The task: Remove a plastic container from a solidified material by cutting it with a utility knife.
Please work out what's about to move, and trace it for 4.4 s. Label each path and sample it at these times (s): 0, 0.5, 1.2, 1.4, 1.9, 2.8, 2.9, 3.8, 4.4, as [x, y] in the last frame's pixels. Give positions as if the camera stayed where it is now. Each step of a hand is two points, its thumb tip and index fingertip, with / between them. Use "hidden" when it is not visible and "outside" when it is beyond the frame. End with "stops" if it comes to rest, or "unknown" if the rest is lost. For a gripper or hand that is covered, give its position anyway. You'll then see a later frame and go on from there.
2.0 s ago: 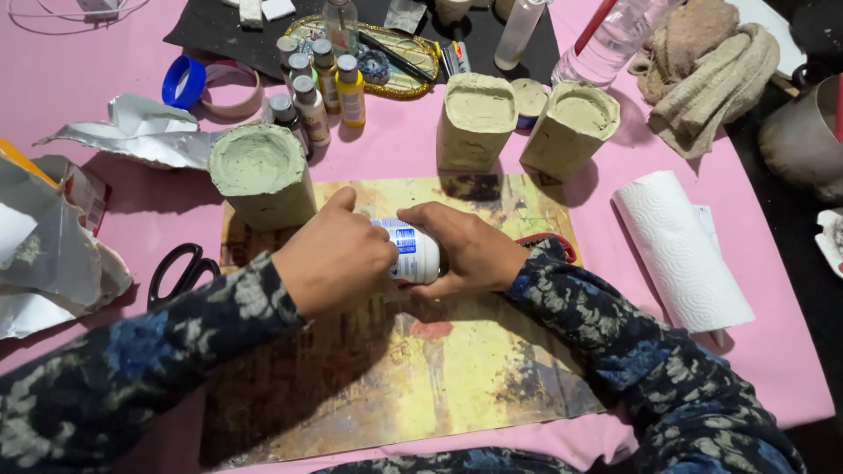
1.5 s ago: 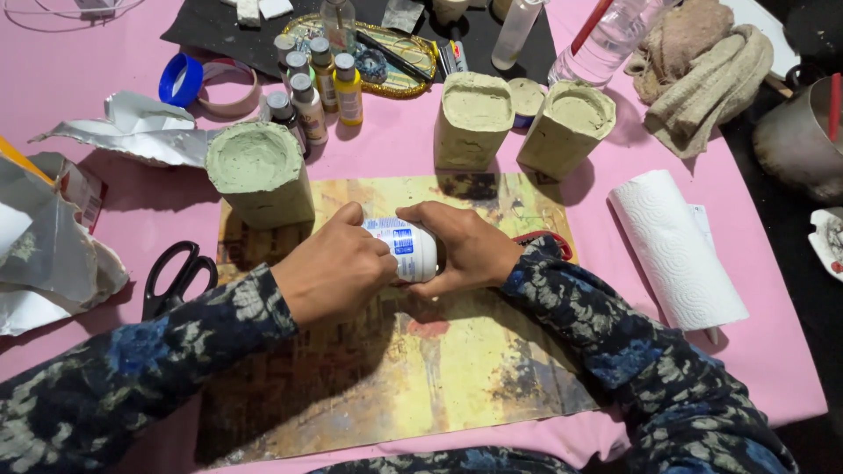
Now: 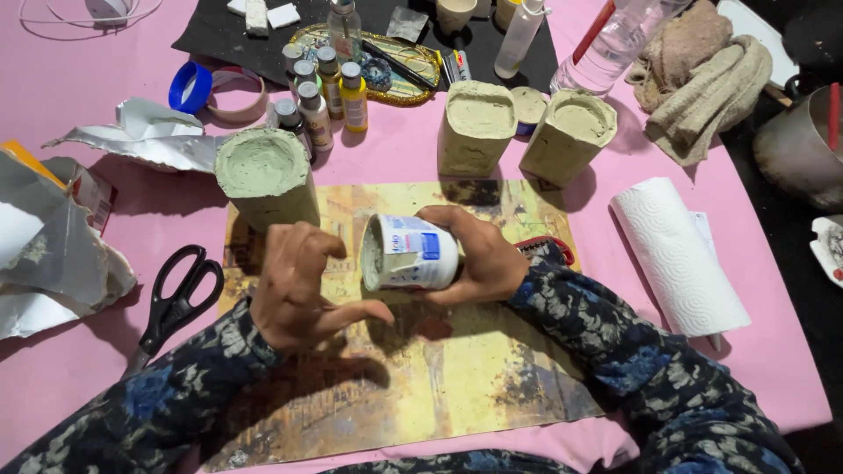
white plastic container with purple and blue label, filled with cement: [410, 253] [407, 283] [396, 283] [396, 281] [398, 272] [383, 274] [379, 282] [384, 296] [388, 296]
left hand: [387, 322]/[341, 252] [408, 330]/[395, 236] [402, 325]/[383, 234] [397, 318]/[378, 231] [403, 322]/[376, 225] [399, 328]/[365, 228] [406, 346]/[379, 227] [397, 344]/[396, 253] [395, 346]/[399, 249]
right hand: [426, 295]/[426, 215] [421, 339]/[433, 239] [417, 334]/[419, 232] [420, 321]/[413, 231] [421, 315]/[408, 233] [419, 318]/[418, 241] [412, 331]/[421, 246] [428, 324]/[429, 315] [425, 327]/[429, 325]

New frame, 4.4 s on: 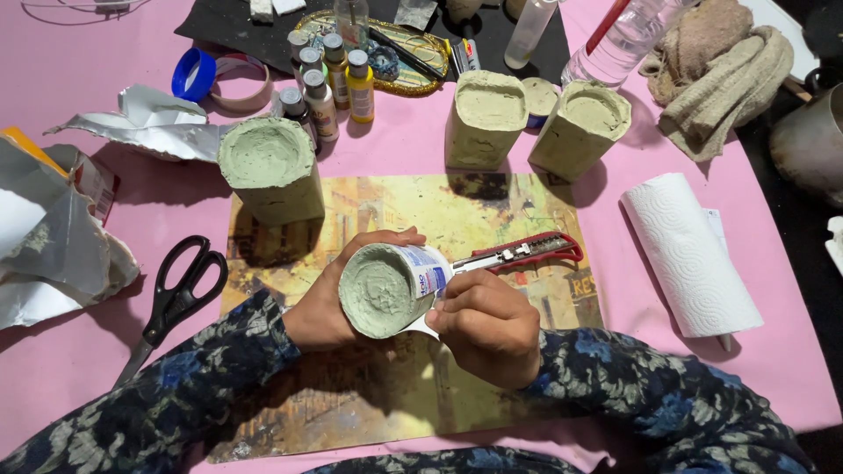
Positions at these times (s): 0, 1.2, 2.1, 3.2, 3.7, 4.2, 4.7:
white plastic container with purple and blue label, filled with cement: [393, 287] [373, 275] [378, 284] [389, 286] [395, 291] stops
red utility knife: [514, 254] [504, 266] [491, 253] [461, 288] [462, 288] [465, 281] [468, 275]
left hand: [399, 337]/[404, 239] [357, 300]/[377, 235] [347, 267]/[402, 265] [352, 258]/[407, 267] [363, 272]/[410, 278] [368, 268]/[405, 261] [371, 269]/[416, 265]
right hand: [430, 318]/[435, 316] [454, 297]/[475, 261] [492, 285]/[490, 253] [444, 313]/[469, 292] [437, 311]/[463, 289] [435, 304]/[469, 285] [433, 303]/[468, 279]

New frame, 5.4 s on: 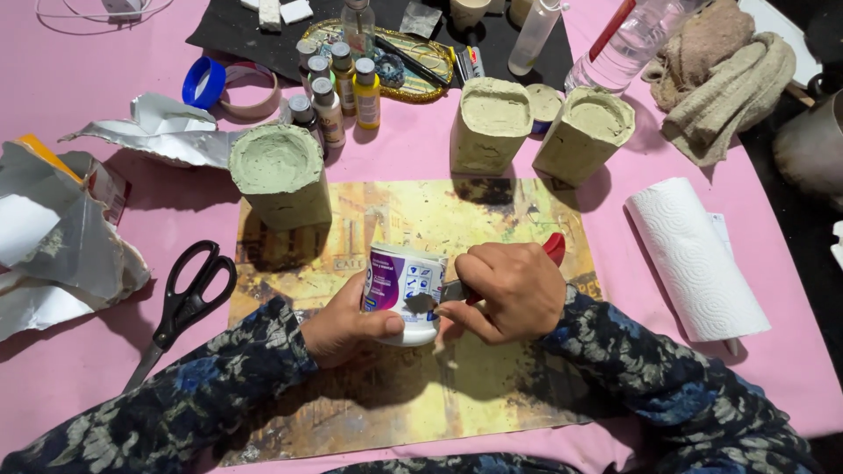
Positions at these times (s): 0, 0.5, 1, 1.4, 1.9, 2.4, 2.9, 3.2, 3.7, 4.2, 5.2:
white plastic container with purple and blue label, filled with cement: [402, 292] [406, 293] [406, 298] [410, 299] [407, 291] [406, 287] [394, 282] [396, 279] [409, 286] [405, 274] [397, 270]
red utility knife: [482, 279] [484, 272] [490, 268] [491, 267] [495, 257] [498, 248] [507, 248] [506, 276] [504, 270] [505, 280] [473, 293]
left hand: [399, 323]/[418, 279] [402, 319]/[426, 276] [403, 323]/[421, 278] [409, 331]/[439, 283] [407, 316]/[428, 274] [404, 310]/[435, 276] [389, 305]/[412, 267] [373, 283]/[416, 275] [387, 299]/[417, 273] [393, 304]/[404, 257] [404, 317]/[403, 257]
right hand: [443, 307]/[483, 286] [445, 300]/[479, 279] [447, 296]/[487, 276] [450, 290]/[486, 275] [448, 279]/[493, 266] [447, 268]/[497, 258] [479, 271]/[518, 254] [485, 284]/[494, 266] [468, 276]/[466, 245] [484, 297]/[496, 273] [456, 260]/[468, 292]

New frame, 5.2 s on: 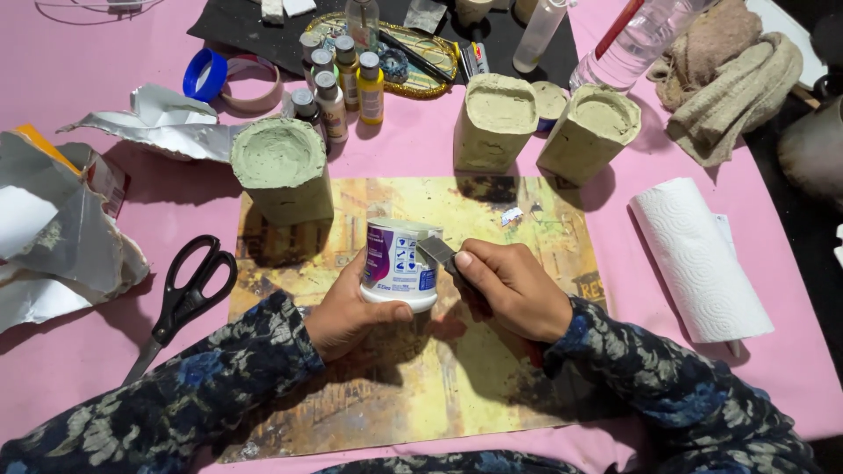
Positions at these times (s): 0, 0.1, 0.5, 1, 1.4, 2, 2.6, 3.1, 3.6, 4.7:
red utility knife: [477, 288] [477, 288] [474, 286] [471, 286] [467, 288] [462, 299] [463, 302] [462, 302] [467, 287] [460, 279]
left hand: [407, 312]/[407, 251] [409, 312]/[407, 252] [408, 305]/[406, 247] [408, 306]/[399, 242] [415, 314]/[405, 244] [419, 315]/[413, 261] [420, 314]/[417, 257] [423, 321]/[418, 257] [417, 315]/[413, 254] [413, 306]/[406, 243]
right hand: [461, 255]/[472, 287] [460, 253]/[471, 286] [457, 251]/[466, 279] [449, 259]/[460, 282] [443, 263]/[455, 289] [440, 262]/[450, 282] [441, 270]/[449, 287] [439, 270]/[449, 287] [447, 267]/[461, 280] [450, 247]/[462, 269]

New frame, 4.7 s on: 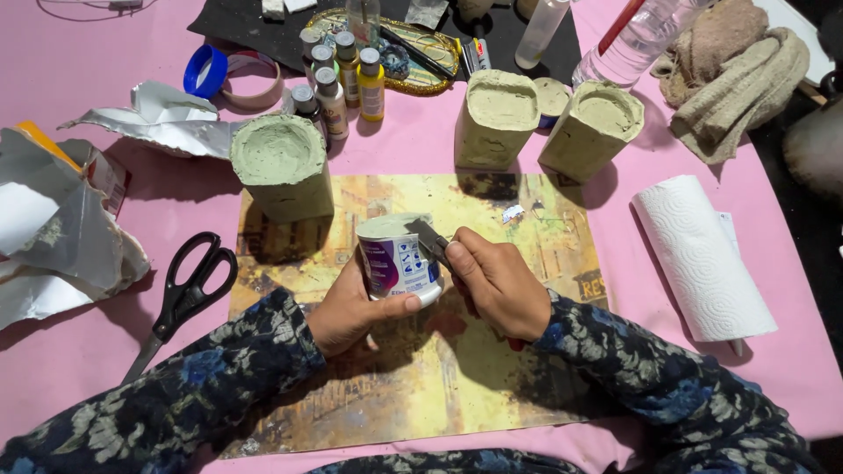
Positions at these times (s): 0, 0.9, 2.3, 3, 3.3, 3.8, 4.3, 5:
red utility knife: [462, 276] [461, 263] [480, 271] [459, 287] [457, 299] [456, 280] [454, 292] [476, 276]
left hand: [415, 303]/[408, 240] [418, 308]/[410, 243] [422, 314]/[383, 224] [429, 306]/[396, 236] [428, 299]/[397, 238] [426, 298]/[390, 228] [426, 295]/[392, 228] [392, 278]/[399, 235]
right hand: [452, 245]/[464, 266] [444, 263]/[451, 268] [435, 296]/[451, 262] [416, 311]/[437, 272] [423, 322]/[433, 284] [407, 300]/[431, 262] [431, 304]/[432, 268] [471, 262]/[472, 279]

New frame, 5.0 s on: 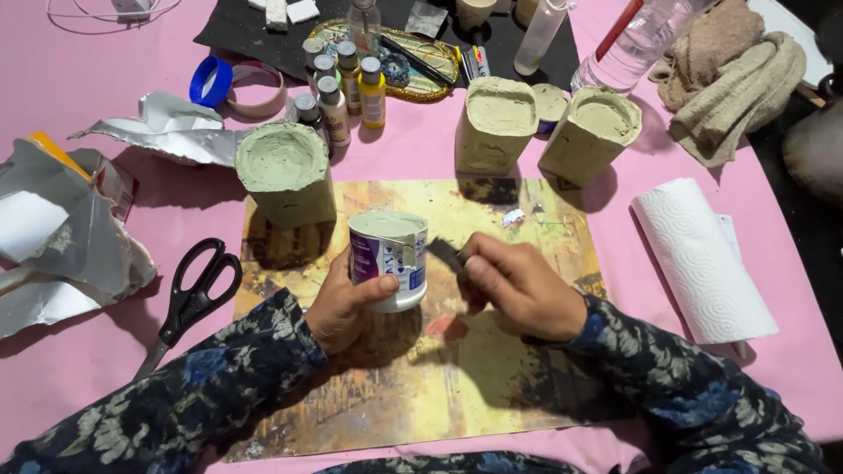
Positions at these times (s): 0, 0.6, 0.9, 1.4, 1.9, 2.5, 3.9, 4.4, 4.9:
white plastic container with purple and blue label, filled with cement: [387, 259] [400, 273] [402, 274] [408, 278] [407, 278] [406, 279] [403, 279] stops
left hand: [392, 281]/[399, 238] [372, 285]/[406, 244] [366, 276]/[409, 246] [419, 331]/[419, 255] [419, 327]/[417, 259] [417, 326]/[418, 264] [414, 320]/[417, 267] [417, 316]/[418, 265] [411, 311]/[414, 260]
right hand: [470, 264]/[471, 282] [456, 262]/[460, 272] [451, 267]/[455, 275] [458, 261]/[466, 273] [457, 262]/[466, 278] [455, 264]/[466, 279] [452, 271]/[467, 277] [445, 267]/[459, 271] [447, 268]/[458, 273]

